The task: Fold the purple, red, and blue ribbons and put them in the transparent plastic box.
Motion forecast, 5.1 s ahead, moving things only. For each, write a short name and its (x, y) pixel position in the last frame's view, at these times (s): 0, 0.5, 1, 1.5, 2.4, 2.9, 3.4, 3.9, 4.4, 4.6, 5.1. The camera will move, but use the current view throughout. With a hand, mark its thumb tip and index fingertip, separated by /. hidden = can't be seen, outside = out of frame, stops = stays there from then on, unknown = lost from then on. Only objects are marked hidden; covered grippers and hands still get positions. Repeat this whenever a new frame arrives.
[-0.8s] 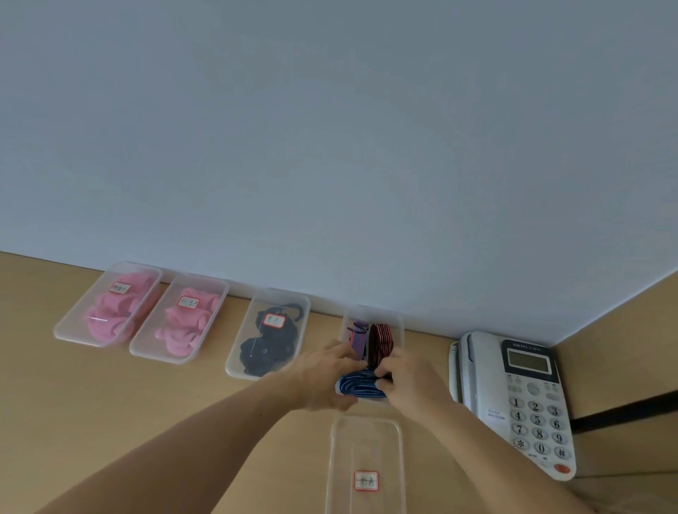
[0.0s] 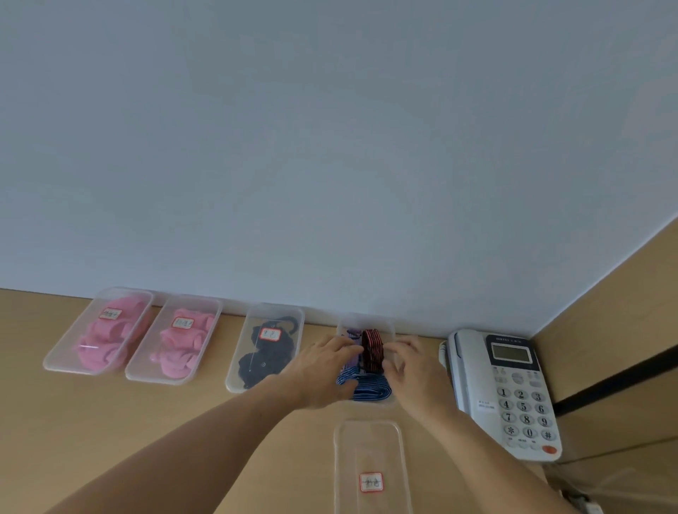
clear plastic lid with label: (372, 475) (371, 487) (370, 490) (396, 455) (365, 357) (365, 367) stops
left hand: (357, 378)/(362, 340) (351, 381)/(358, 358) (342, 390)/(353, 365) (337, 349)/(344, 336) (339, 337)/(336, 345) (369, 352)/(359, 319) (387, 373)/(378, 332) (391, 377)/(378, 332) (392, 386)/(377, 335) (394, 388)/(378, 334) (386, 371)/(375, 330)
right hand: (383, 360)/(382, 347) (375, 460)/(409, 449) (380, 471)/(411, 469) (417, 417)/(416, 414) (378, 341)/(389, 344) (380, 348)/(388, 354) (395, 348)/(394, 365) (394, 349)/(391, 365) (389, 334)/(384, 326) (389, 330)/(388, 329) (393, 353)/(387, 363)

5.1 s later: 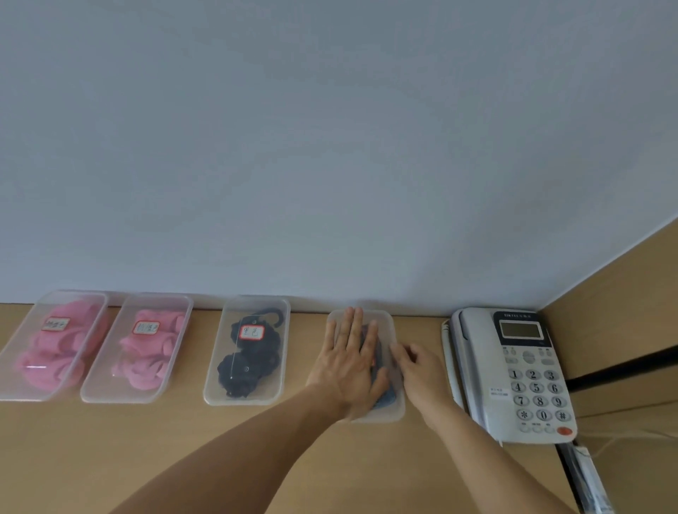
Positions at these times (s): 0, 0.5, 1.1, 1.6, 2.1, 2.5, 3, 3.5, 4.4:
clear plastic lid with label: (363, 364) (363, 362) (364, 364) (363, 363) (361, 364) (361, 359) (362, 358) (362, 358) (359, 350)
left hand: (387, 364)/(371, 318) (383, 362)/(371, 319) (383, 362)/(372, 318) (369, 355)/(369, 319) (367, 357)/(368, 320) (372, 351)/(367, 317) (372, 352)/(368, 314) (372, 359)/(369, 315) (365, 344)/(347, 306)
right hand: (392, 342)/(386, 353) (395, 382)/(394, 394) (394, 405)/(396, 411) (366, 406)/(385, 402) (386, 395)/(390, 406) (401, 360)/(404, 393) (392, 331)/(390, 349) (388, 310)/(384, 327) (386, 311)/(380, 303)

